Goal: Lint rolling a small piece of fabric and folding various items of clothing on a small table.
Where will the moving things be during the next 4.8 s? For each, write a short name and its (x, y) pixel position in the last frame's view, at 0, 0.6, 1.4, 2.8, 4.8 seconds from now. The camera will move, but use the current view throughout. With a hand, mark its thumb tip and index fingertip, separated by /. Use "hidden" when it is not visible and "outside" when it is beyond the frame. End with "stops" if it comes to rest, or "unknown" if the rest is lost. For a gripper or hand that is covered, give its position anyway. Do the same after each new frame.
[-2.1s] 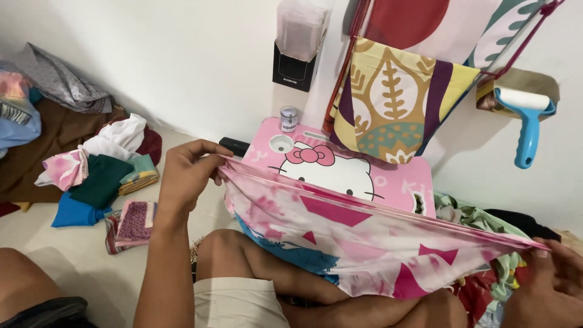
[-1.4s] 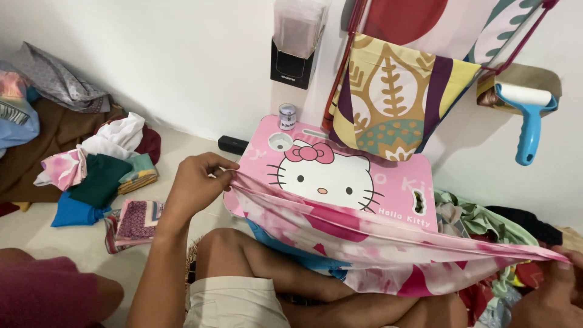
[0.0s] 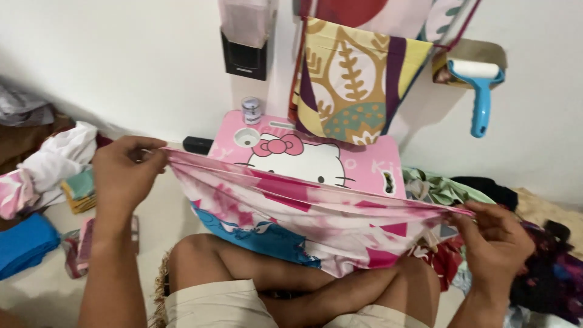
pink, white and blue patterned fabric: (296, 220) (309, 219) (329, 223) (326, 217) (334, 202)
left hand: (161, 158)/(160, 147) (168, 162)/(183, 154) (202, 175)/(201, 168) (186, 172)/(193, 166) (146, 105)/(126, 84)
right hand: (458, 219)/(473, 203) (474, 211)/(483, 202) (503, 198)/(512, 196) (509, 199)/(513, 192) outside/(571, 181)

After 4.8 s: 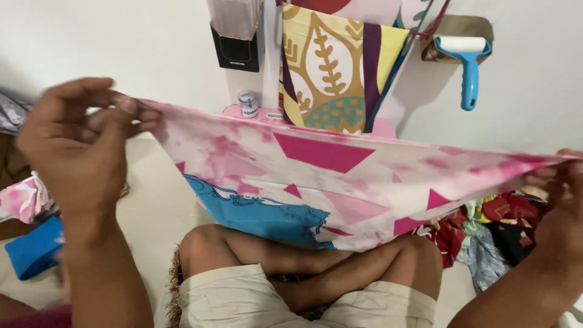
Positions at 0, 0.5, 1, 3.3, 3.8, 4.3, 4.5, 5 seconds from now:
pink, white and blue patterned fabric: (314, 187) (318, 212) (322, 240) hidden (302, 221) (303, 210) (302, 201) (302, 197)

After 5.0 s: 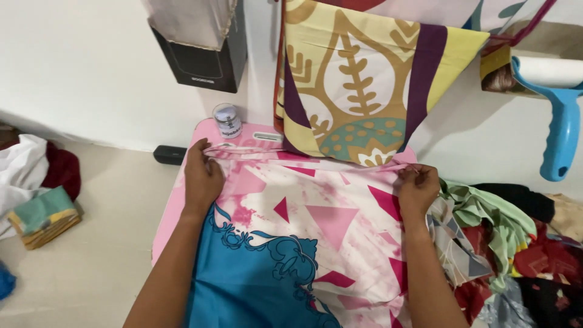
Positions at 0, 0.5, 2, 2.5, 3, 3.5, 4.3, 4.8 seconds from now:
pink, white and blue patterned fabric: (301, 239) (300, 236) (301, 251) (299, 261) (299, 261) (300, 262) stops
left hand: (212, 161)/(206, 137) (212, 173)/(201, 144) (181, 168)/(175, 160) (179, 219)/(178, 203) (180, 230)/(186, 216) (182, 232)/(186, 221) (178, 238)/(183, 226) (180, 229)/(182, 216)
right hand: (410, 169)/(413, 169) (401, 179)/(405, 177) (437, 204)/(441, 202) (427, 234)/(430, 229) (418, 255)/(421, 250) (420, 261)/(416, 251) (419, 272)/(417, 262) (425, 270)/(418, 255)

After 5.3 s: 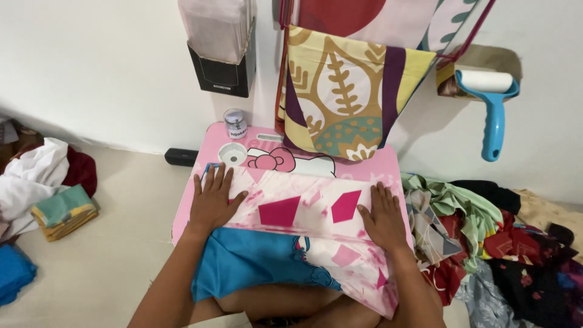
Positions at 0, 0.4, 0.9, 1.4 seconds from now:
left hand: (247, 192)/(231, 172) (249, 177)/(233, 158) (242, 180)/(226, 161) (244, 197)/(227, 174)
right hand: (359, 207)/(373, 189) (357, 189)/(371, 173) (365, 197)/(378, 177) (361, 215)/(373, 194)

